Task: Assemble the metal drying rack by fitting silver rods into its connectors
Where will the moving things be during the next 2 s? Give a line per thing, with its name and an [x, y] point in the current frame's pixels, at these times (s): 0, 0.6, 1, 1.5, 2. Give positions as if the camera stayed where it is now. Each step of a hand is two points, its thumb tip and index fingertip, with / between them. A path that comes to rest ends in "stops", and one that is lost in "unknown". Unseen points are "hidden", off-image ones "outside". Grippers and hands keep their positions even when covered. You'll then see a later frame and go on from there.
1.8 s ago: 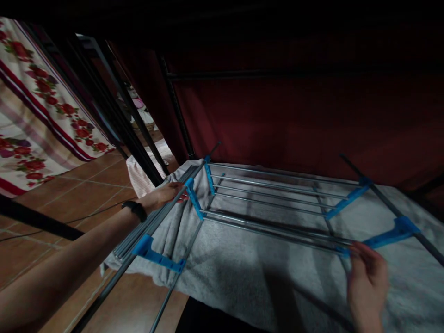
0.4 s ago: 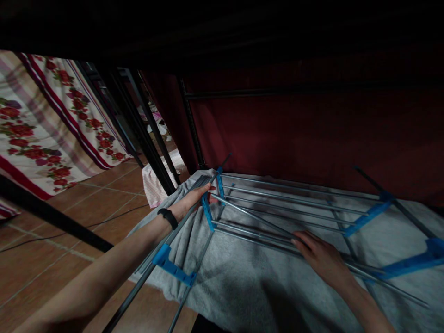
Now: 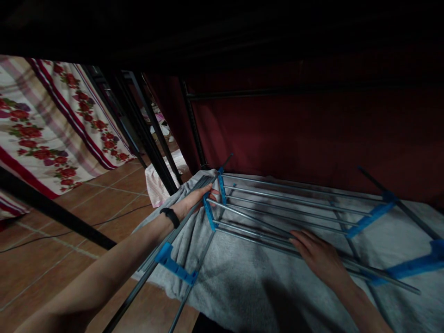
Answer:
silver metal rod: [291, 236] [293, 234] [294, 226] [290, 219] [287, 216]
metal drying rack with blue connectors: [288, 228] [288, 227] [286, 227] [280, 228] [274, 226]
left hand: [213, 185]/[217, 194] [213, 185]/[216, 193] [219, 196]/[218, 195] [217, 196]/[216, 193] [220, 191]/[214, 174]
right hand: [293, 241]/[287, 236] [295, 240]/[289, 231] [296, 232]/[288, 224] [293, 225]/[288, 219] [294, 222]/[289, 217]

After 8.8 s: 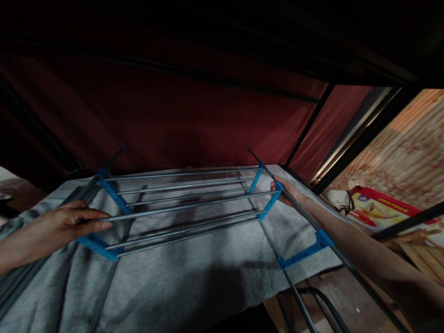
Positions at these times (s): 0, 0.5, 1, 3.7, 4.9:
right hand: [274, 178]/[273, 184] [273, 178]/[274, 184] [273, 178]/[272, 182] [262, 163]/[260, 164] [259, 162]/[256, 165]

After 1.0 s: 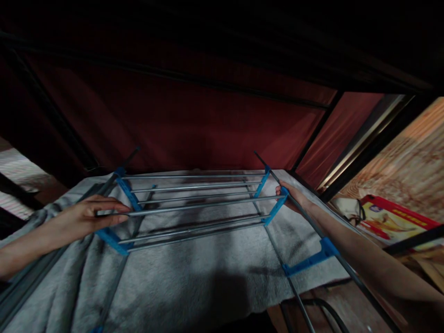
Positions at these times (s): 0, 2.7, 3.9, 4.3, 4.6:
right hand: [279, 183]/[278, 187] [268, 167]/[266, 168] [265, 166]/[262, 169] stops

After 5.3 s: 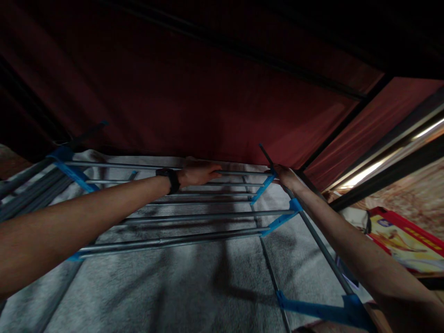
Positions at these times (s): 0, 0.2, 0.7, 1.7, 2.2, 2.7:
right hand: [273, 165]/[269, 168] [272, 164]/[269, 168] [272, 165]/[268, 169] [270, 165]/[267, 169] [271, 166]/[267, 170] [267, 172]/[266, 171]

